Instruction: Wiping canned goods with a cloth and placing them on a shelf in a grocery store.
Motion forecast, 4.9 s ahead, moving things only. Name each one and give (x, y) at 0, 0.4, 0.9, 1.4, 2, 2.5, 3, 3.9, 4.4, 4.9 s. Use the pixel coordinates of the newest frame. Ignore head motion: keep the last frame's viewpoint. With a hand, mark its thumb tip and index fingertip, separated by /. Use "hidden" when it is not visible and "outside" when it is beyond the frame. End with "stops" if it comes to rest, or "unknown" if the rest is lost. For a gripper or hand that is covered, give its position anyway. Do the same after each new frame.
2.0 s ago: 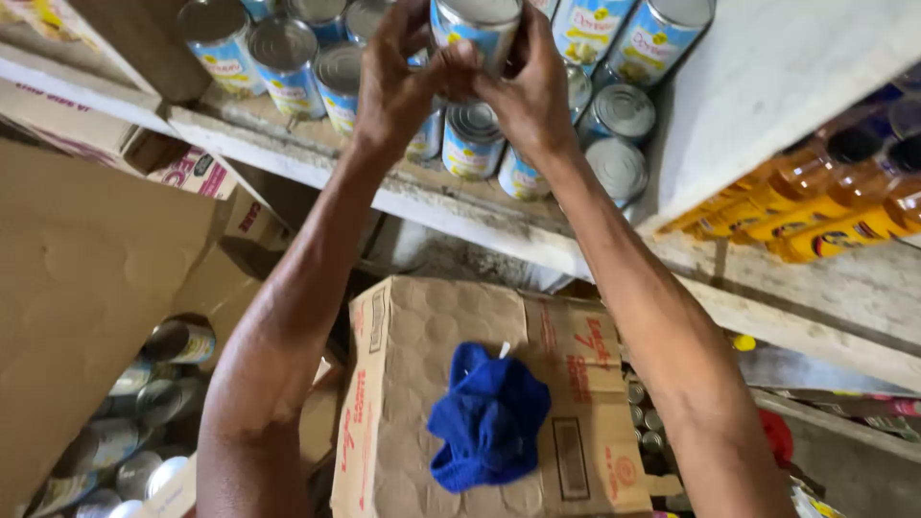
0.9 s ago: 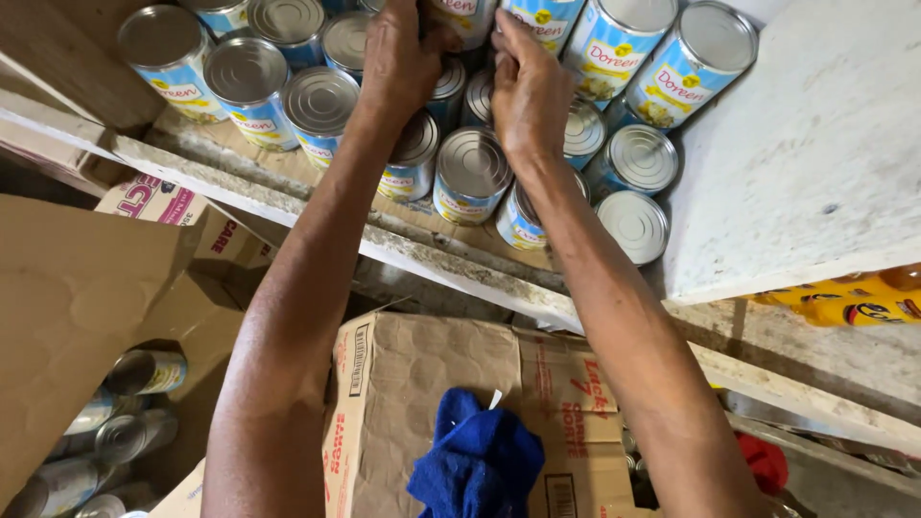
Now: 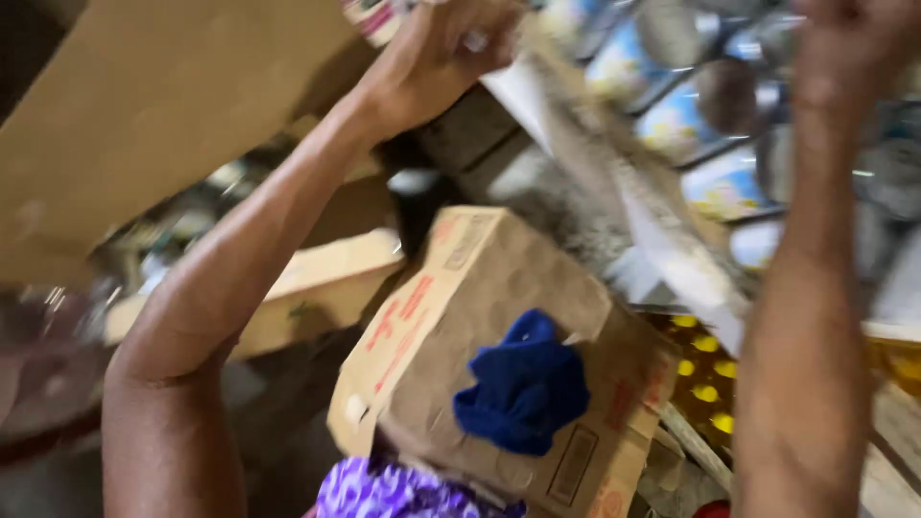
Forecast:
blue and white Doreen milk can: hidden hidden hidden hidden (218, 267) (453, 335) (502, 349) (518, 388) (517, 361) (564, 404)
blue cloth: (521, 384) (521, 384) (521, 384) (517, 358) (758, 499) (567, 398) (572, 408) (572, 357) (579, 390) (606, 367)
left hand: (500, 52)/(502, 45) (260, 249)/(234, 255) (178, 267)/(209, 248) (220, 253)/(179, 236) (183, 291)/(162, 248) (436, 345)/(432, 281) (502, 386)/(499, 313) (521, 346)/(520, 318) (469, 336)/(503, 312) (600, 464)/(557, 333)
right hand: outside/(835, 11) (637, 299)/(629, 312) (567, 398)/(565, 374) (525, 387)/(521, 373) (691, 364)/(641, 347) (551, 412)/(564, 380) (498, 391)/(542, 349) (531, 352)/(524, 346) (498, 421)/(524, 352) (551, 362)/(564, 332)

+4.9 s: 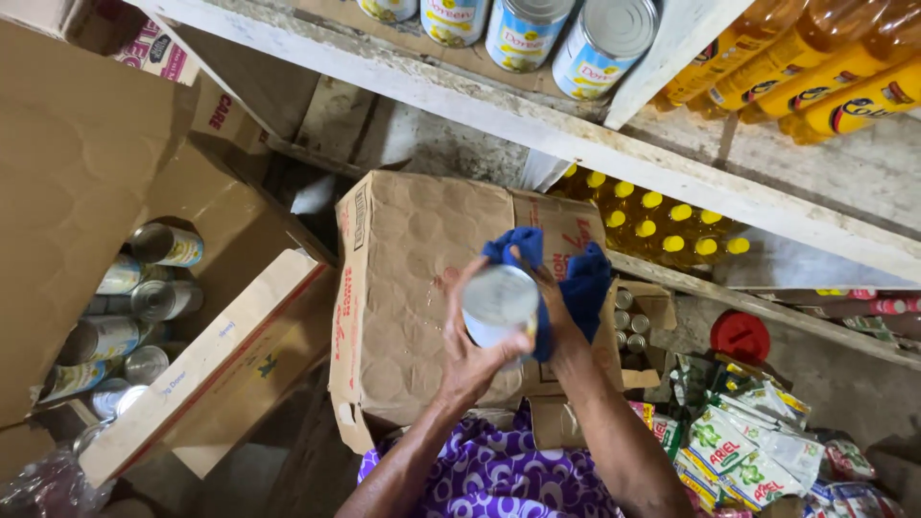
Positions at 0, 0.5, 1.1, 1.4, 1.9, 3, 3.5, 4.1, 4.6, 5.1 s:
blue and white Doreen milk can: (499, 308) (463, 283) (455, 284) (465, 307) (451, 280) (408, 256) (396, 259) (403, 256) (426, 270) (453, 257)
blue cloth: (554, 285) (530, 292) (516, 302) (513, 275) (528, 298) (489, 316) (489, 304) (506, 297) (547, 292) (514, 294)
left hand: (541, 340)/(475, 256) (466, 287)/(458, 261) (436, 272)/(439, 255) (470, 295)/(469, 275) (417, 261)/(450, 261) (370, 255)/(401, 245) (360, 258)/(392, 247) (421, 262)/(361, 239) (477, 282)/(396, 226) (478, 289)/(478, 227)
right hand: (504, 298)/(504, 268) (472, 304)/(481, 272) (445, 322)/(479, 273) (488, 257)/(480, 241) (494, 284)/(487, 271) (438, 354)/(434, 327) (431, 330)/(431, 312) (476, 285)/(465, 267) (609, 308)/(575, 261) (482, 334)/(482, 308)

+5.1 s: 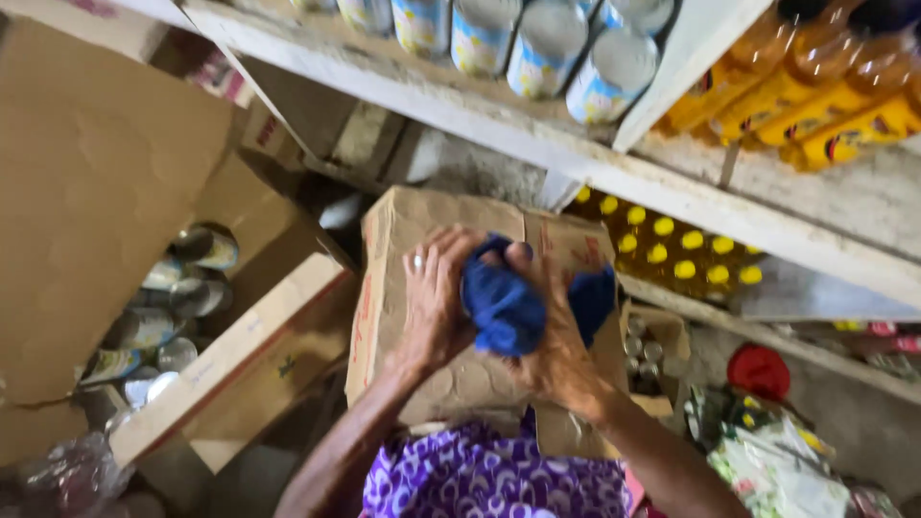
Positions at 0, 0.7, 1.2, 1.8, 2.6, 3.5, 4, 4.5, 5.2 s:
blue and white Doreen milk can: (460, 262) (495, 248) (496, 242) (498, 238) (461, 239) (457, 250) (475, 269) (459, 251) (482, 238)
blue cloth: (515, 301) (526, 307) (533, 308) (528, 295) (531, 276) (538, 283) (517, 278) (504, 252) (516, 240)
left hand: (482, 295)/(483, 234) (496, 256)/(482, 216) (488, 244)/(480, 203) (499, 252)/(481, 206) (471, 242)/(446, 201) (446, 244)/(431, 210) (411, 255)/(448, 219) (453, 241)/(465, 221) (458, 212)/(457, 199)
right hand: (483, 336)/(484, 313) (488, 353)/(480, 312) (480, 340)/(528, 284) (484, 321)/(482, 289) (485, 286)/(491, 259) (534, 314)/(534, 296) (484, 217)/(467, 239) (472, 252)/(482, 211) (500, 257)/(497, 225)

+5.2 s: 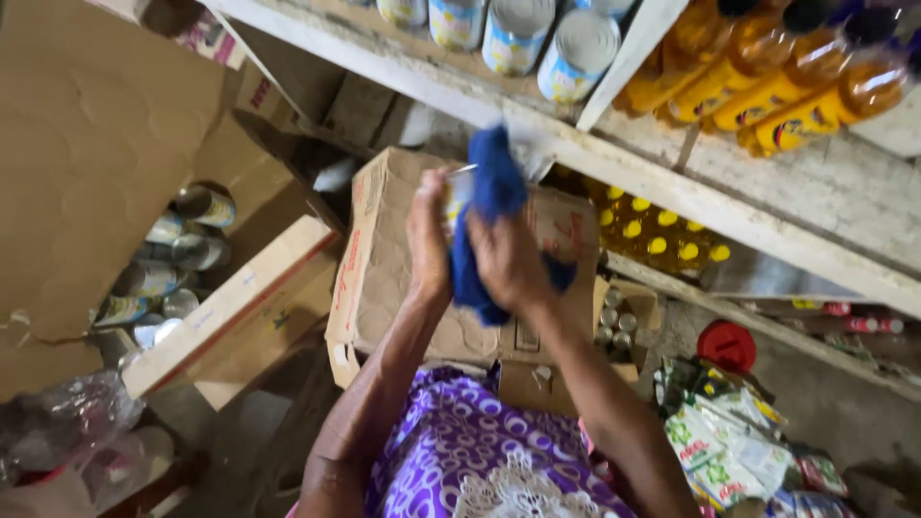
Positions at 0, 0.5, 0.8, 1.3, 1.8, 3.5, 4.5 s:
blue and white Doreen milk can: (459, 204) (474, 211) (469, 176) (479, 175) (478, 184) (486, 209) (498, 223)
blue cloth: (492, 209) (508, 218) (515, 213) (558, 186) (557, 220) (576, 200) (532, 235)
left hand: (436, 178)/(439, 168) (429, 166)/(472, 177) (425, 159)/(466, 160) (438, 179)/(495, 180) (435, 186)/(497, 187) (483, 227)/(466, 188) (461, 201)/(487, 201)
right hand: (477, 224)/(476, 195) (504, 173)/(497, 165) (500, 205)/(499, 184) (583, 153)/(568, 171) (586, 182)/(571, 186) (637, 205)/(607, 179) (510, 244)/(526, 205)

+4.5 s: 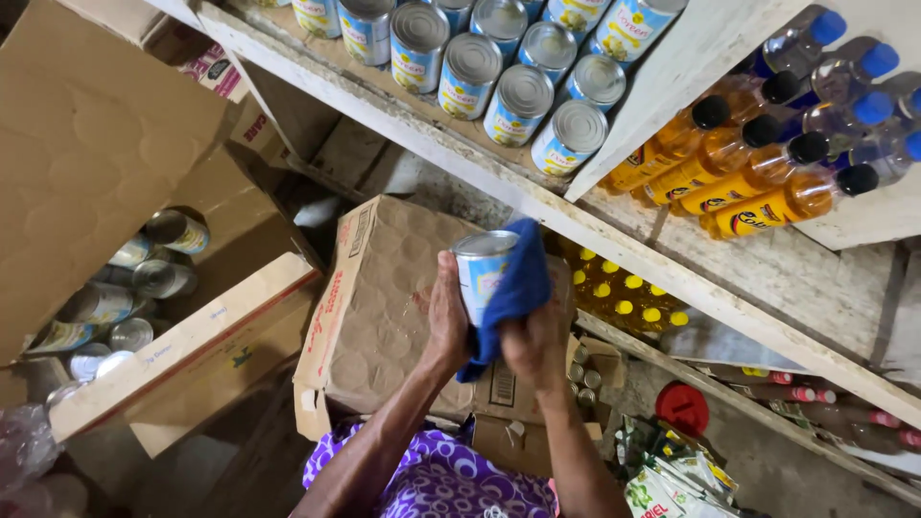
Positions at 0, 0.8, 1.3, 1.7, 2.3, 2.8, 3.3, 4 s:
blue and white Doreen milk can: (485, 275) (491, 281) (497, 280) (504, 285) (527, 303) (519, 326) (511, 270) (504, 275)
blue cloth: (517, 289) (519, 271) (521, 307) (542, 280) (561, 297) (527, 267) (546, 256) (535, 275)
left hand: (453, 253)/(474, 252) (494, 268)/(490, 254) (493, 288)/(480, 235) (540, 342)/(484, 243) (558, 340)/(524, 255) (546, 349)/(533, 272) (546, 306)/(508, 228) (496, 252)/(502, 228)
right hand: (496, 297)/(512, 261) (543, 263)/(508, 273) (534, 277)/(511, 276) (532, 284)/(535, 273) (558, 311)/(545, 289) (528, 299)/(530, 256) (534, 287)/(543, 254) (533, 288)/(539, 256)

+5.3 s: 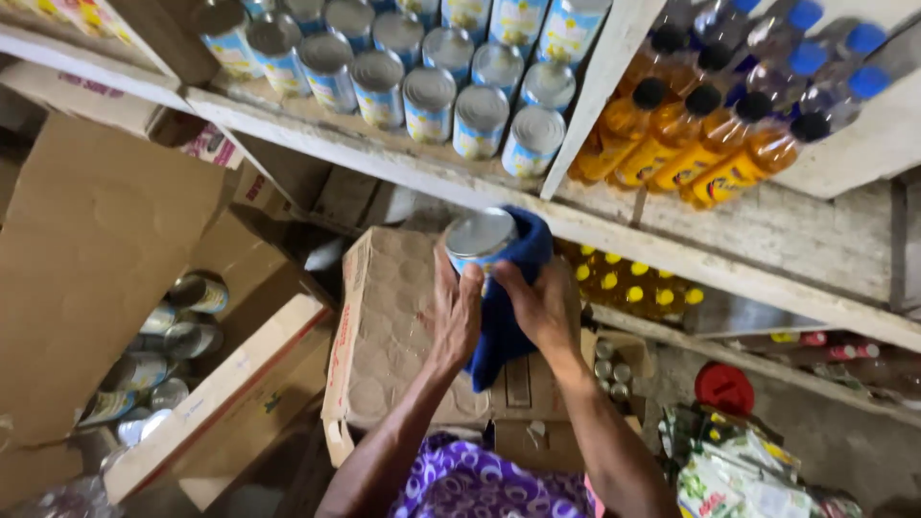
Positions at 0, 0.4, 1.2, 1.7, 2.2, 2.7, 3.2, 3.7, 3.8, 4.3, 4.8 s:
blue and white Doreen milk can: (479, 245) (483, 258) (471, 244) (480, 260) (488, 276) (517, 301) (549, 307) (536, 296) (511, 279) (429, 248) (373, 108)
blue cloth: (511, 288) (519, 278) (502, 286) (503, 304) (543, 325) (540, 304) (538, 255) (518, 377) (511, 371) (493, 353) (493, 353)
left hand: (479, 265)/(462, 232) (455, 236)/(471, 223) (434, 229)/(470, 232) (463, 243)/(486, 246) (432, 257)/(458, 239) (505, 288)/(501, 248) (580, 343)/(521, 253) (575, 322)/(517, 257) (552, 296)/(495, 246) (429, 247)/(402, 222) (347, 113)/(355, 65)
right hand: (492, 261)/(511, 274) (503, 205)/(500, 222) (479, 318)/(480, 283) (508, 309)/(488, 301) (554, 320)/(559, 312) (550, 269)/(531, 265) (582, 290)/(550, 275) (558, 294)/(547, 285) (546, 293)/(537, 301) (482, 295)/(485, 282) (382, 147)/(393, 75)

